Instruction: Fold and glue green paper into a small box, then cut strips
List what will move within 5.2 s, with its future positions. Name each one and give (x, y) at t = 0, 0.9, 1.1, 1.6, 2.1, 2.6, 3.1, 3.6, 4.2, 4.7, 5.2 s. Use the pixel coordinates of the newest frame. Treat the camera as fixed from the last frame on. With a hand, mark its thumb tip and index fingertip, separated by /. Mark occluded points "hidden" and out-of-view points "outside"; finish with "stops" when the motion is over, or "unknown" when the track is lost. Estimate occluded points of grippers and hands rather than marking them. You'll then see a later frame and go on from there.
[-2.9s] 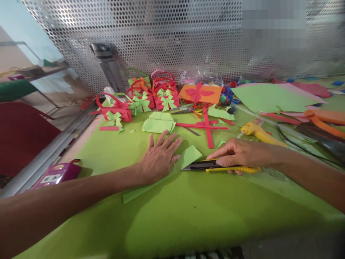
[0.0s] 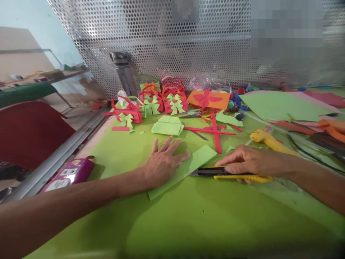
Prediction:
yellow and black utility knife: (229, 174) (221, 177) (219, 178) (215, 179) (215, 180) (212, 182) (208, 184) (205, 187) (208, 181) stops
left hand: (174, 161)/(189, 154) (176, 161)/(190, 154) (176, 162)/(190, 154) (178, 162)/(191, 154) (176, 162)/(191, 154) (177, 161)/(191, 154) (179, 162)/(190, 154) (180, 161)/(189, 151) (168, 149)/(175, 141) (168, 166)/(178, 155) (168, 166)/(180, 159)

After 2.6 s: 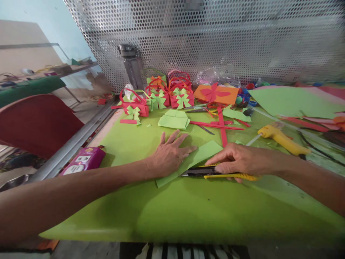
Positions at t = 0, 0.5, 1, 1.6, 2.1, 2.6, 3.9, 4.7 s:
yellow and black utility knife: (218, 173) (214, 175) (211, 177) (215, 172) (215, 172) (215, 173) (203, 139) (202, 144)
folded light green paper strip: (189, 163) (189, 162) (188, 162) (189, 156) (190, 157) (190, 156) (179, 147) (179, 147)
left hand: (183, 154)/(197, 147) (185, 155)/(196, 148) (186, 154)/(195, 144) (175, 141)/(181, 134) (174, 158)/(184, 148) (174, 158)/(186, 152) (168, 125)/(174, 125) (174, 132)/(174, 136)
right hand: (215, 171)/(206, 171) (211, 174)/(202, 174) (208, 175)/(199, 176) (211, 171)/(201, 170) (211, 170)/(201, 168) (212, 172)/(201, 167) (203, 144)/(202, 142) (203, 154)/(201, 148)

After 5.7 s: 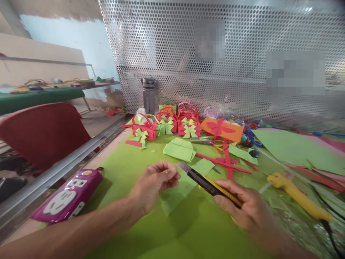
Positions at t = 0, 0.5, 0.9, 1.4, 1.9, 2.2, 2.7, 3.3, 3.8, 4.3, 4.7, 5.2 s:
yellow and black utility knife: (210, 186) (209, 188) (213, 183) (210, 185) (213, 184) (218, 178) (214, 190) (215, 189) (214, 192) (215, 192) (214, 190) (212, 190)
left hand: (180, 169)/(176, 173) (183, 171)/(185, 174) (177, 166)/(175, 172) (183, 172)/(181, 178) (177, 164)/(175, 170) (179, 169)/(182, 169) (185, 180)/(180, 184) (183, 179)/(183, 186) (187, 183)/(179, 187) (185, 180)/(182, 187) (185, 173)/(184, 185) (181, 175)/(175, 188)
right hand: (216, 199)/(212, 189) (214, 200)/(209, 191) (219, 195)/(213, 187) (217, 198)/(212, 189) (224, 197)/(216, 192) (225, 187)/(219, 183) (220, 201)/(214, 191) (222, 198)/(216, 188) (221, 201)/(215, 191) (223, 201)/(215, 193) (224, 199)/(215, 190) (223, 201)/(218, 194)

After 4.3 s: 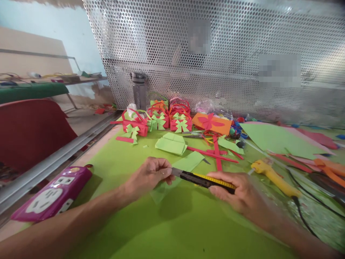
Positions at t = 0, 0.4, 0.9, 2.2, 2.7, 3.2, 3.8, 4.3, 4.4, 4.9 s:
yellow and black utility knife: (204, 181) (204, 178) (202, 178) (242, 160) stops
folded light green paper strip: (176, 178) (176, 178) hidden (180, 165) (179, 168) (188, 178) (179, 197) (170, 193) (171, 191) (177, 194)
left hand: (175, 171)/(173, 178) (175, 164)/(174, 175) (172, 166)/(166, 179) (159, 172)/(174, 170) (173, 178)/(172, 181) (178, 178)/(175, 180) (179, 183)/(179, 193) (183, 196)/(192, 201) (184, 195)/(194, 199) (185, 198)/(186, 201)
right hand: (211, 187)/(205, 181) (211, 186)/(205, 179) (211, 187)/(207, 182) (195, 169)/(197, 171) (199, 166)/(193, 171) (215, 175)/(206, 176) (185, 188)/(181, 184) (185, 200)/(179, 204) (187, 201)/(181, 206) (191, 181)/(191, 189)

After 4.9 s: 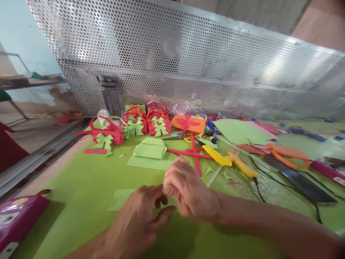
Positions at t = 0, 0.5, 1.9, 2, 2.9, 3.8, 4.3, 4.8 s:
folded light green paper strip: (156, 201) (159, 199) (163, 189) (164, 189) (155, 199) (154, 202) stops
left hand: (165, 203)/(167, 206) (152, 172)/(153, 170) (162, 199)/(157, 203) (162, 198)/(158, 201) (132, 208)/(134, 216) (129, 207)/(124, 220) stops
right hand: (166, 186)/(168, 193) (189, 145)/(188, 144) (195, 202)/(189, 206) (195, 201)/(188, 204) (181, 199)/(184, 209) (179, 194)/(182, 206) stops

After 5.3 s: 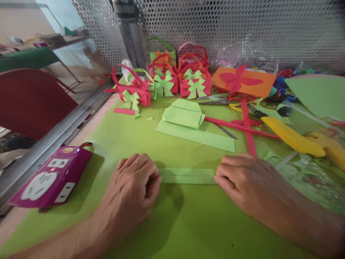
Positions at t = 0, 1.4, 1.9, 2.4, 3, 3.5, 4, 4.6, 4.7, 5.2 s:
folded light green paper strip: (185, 176) (194, 174) (192, 177) (196, 174) (194, 174) (193, 173) (193, 173) (193, 173) (193, 173) (190, 172)
right hand: (220, 173)/(230, 189) (223, 173)/(230, 187) (222, 172)/(229, 187) (213, 171)/(218, 183) (228, 174)/(237, 187) (233, 174)/(244, 193) (236, 175)/(247, 193) (239, 175)/(247, 191) (243, 176)/(251, 192) (276, 162)/(248, 144)

